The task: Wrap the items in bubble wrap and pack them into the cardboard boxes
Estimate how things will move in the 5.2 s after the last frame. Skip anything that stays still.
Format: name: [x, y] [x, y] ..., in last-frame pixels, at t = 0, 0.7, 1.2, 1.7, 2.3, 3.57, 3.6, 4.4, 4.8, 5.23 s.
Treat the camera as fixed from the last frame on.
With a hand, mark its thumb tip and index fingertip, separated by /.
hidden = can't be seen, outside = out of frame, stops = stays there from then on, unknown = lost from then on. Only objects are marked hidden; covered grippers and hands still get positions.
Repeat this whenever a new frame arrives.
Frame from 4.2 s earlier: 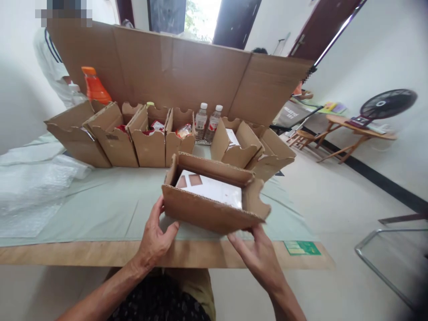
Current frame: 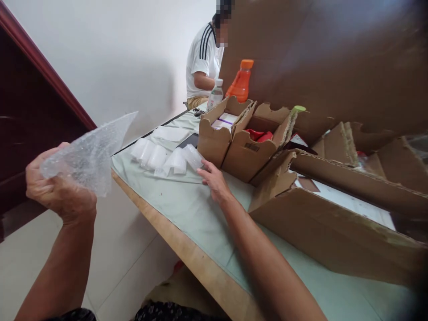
narrow bubble wrap strip: [192, 157] [206, 168] [284, 316] outside [279, 295] [292, 304] [294, 307] outside outside outside
wide bubble wrap sheet: [90, 156] [94, 159] [161, 169] stops
left hand: [70, 162]/[65, 149] [76, 159]/[70, 145] [224, 242]/[214, 209] [288, 313]/[273, 287] [237, 261]/[224, 250] [225, 266]/[226, 239] [221, 261]/[222, 236] [219, 230]/[215, 206] [236, 252]/[242, 231] outside
right hand: [199, 170]/[200, 161] [223, 169]/[217, 164] [309, 317]/[293, 289] outside outside outside outside outside outside outside

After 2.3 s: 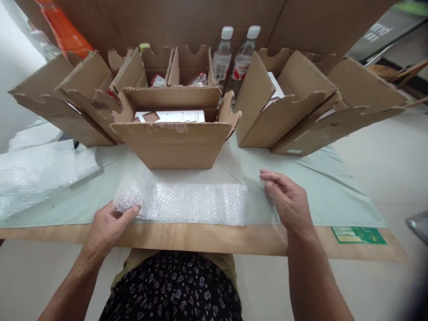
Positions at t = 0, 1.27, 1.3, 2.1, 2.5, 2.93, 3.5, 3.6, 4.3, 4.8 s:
narrow bubble wrap strip: [182, 202] [185, 200] [186, 201] [170, 218] [176, 251] [249, 234] [234, 234] [239, 238] [231, 200] [231, 199]
left hand: [139, 204]/[135, 203] [139, 212]/[139, 194] [134, 211]/[135, 194] [111, 192]/[107, 175] [121, 198]/[129, 180] [239, 179]/[257, 159] [228, 219]/[235, 202] [228, 231]/[241, 211] [214, 220]/[218, 194] [216, 215]/[222, 208]
right hand: [266, 180]/[261, 177] [226, 214]/[223, 198] [231, 215]/[228, 198] [219, 230]/[219, 212] [220, 267]/[211, 244] [280, 283]/[274, 270] [272, 313]/[247, 287] [291, 316]/[253, 277] [246, 243]/[236, 230] [252, 227]/[250, 213]

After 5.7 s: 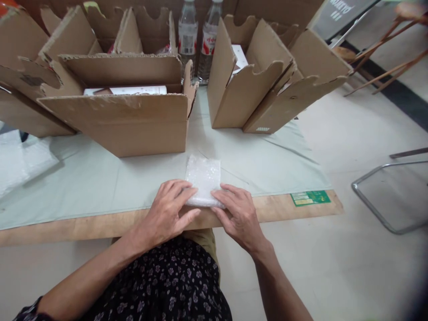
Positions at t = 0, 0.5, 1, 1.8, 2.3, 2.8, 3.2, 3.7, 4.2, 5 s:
cardboard box with white carton: [126, 109] [126, 109] [126, 109] [126, 109] [126, 109] [135, 111] [204, 121] [162, 141] [195, 152] [230, 120]
narrow bubble wrap strip: [203, 184] [203, 179] [201, 204] [189, 76] [172, 92] [172, 90] [257, 117] [217, 133] [239, 151] [259, 138]
left hand: [195, 204]/[198, 190] [188, 184]/[183, 169] [194, 206]/[193, 183] [105, 125]/[93, 94] [108, 131]/[83, 92] [107, 130]/[86, 102] [153, 177]/[120, 130] [134, 163]/[109, 133] [152, 185]/[140, 162] [201, 160]/[195, 134]
right hand: [214, 205]/[210, 196] [214, 193]/[210, 183] [212, 216]/[215, 183] [197, 63]/[200, 69] [176, 96]/[176, 101] [176, 134]/[182, 108] [227, 168]/[240, 151] [203, 179]/[212, 154] [232, 191]/[251, 138] [225, 162]/[263, 143]

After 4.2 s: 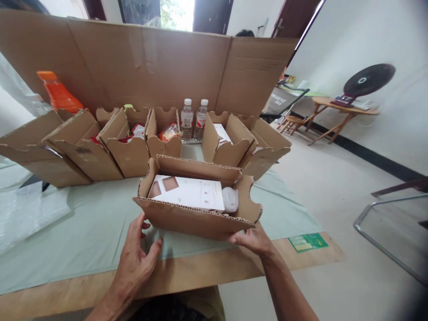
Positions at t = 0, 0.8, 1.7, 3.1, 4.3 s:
cardboard box with white carton: [197, 202] [222, 177] [212, 171] [199, 145] [200, 144]
narrow bubble wrap strip: [230, 199] [244, 188] [225, 187] hidden hidden
left hand: [156, 233]/[147, 210] [200, 206]/[193, 183] [191, 199]/[190, 182] [186, 207]/[196, 195] [191, 180]/[199, 162]
right hand: [229, 237]/[237, 188] [221, 208]/[247, 192] [206, 214]/[232, 194] [193, 195]/[193, 175] [197, 185]/[191, 182]

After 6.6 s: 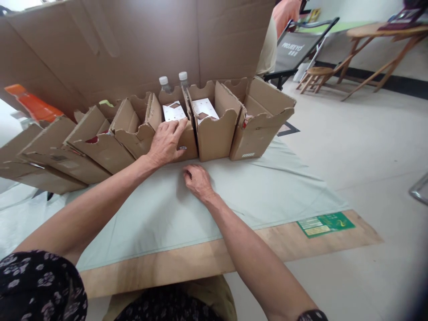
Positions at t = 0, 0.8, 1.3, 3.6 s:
cardboard box with snack packet: [137, 132] [137, 132] [137, 132] [156, 184]
left hand: [183, 147]/[185, 118] [184, 146]/[187, 119] [181, 141]/[188, 124] [129, 228]/[114, 198]
right hand: [187, 174]/[180, 171] [186, 174]/[181, 171] [187, 174]/[181, 171] [191, 207]/[200, 204]

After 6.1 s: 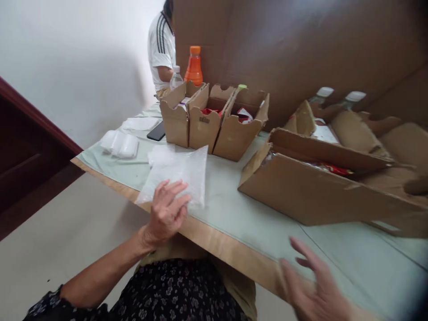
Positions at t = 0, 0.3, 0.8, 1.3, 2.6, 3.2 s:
wide bubble wrap sheet: [177, 177] [214, 216] [236, 232] [236, 221] [218, 202] [220, 205]
left hand: [182, 201]/[191, 198] [232, 253]/[242, 255] [190, 241]/[202, 240] [208, 207]/[202, 210] [207, 186]/[214, 176] [209, 233]/[220, 224]

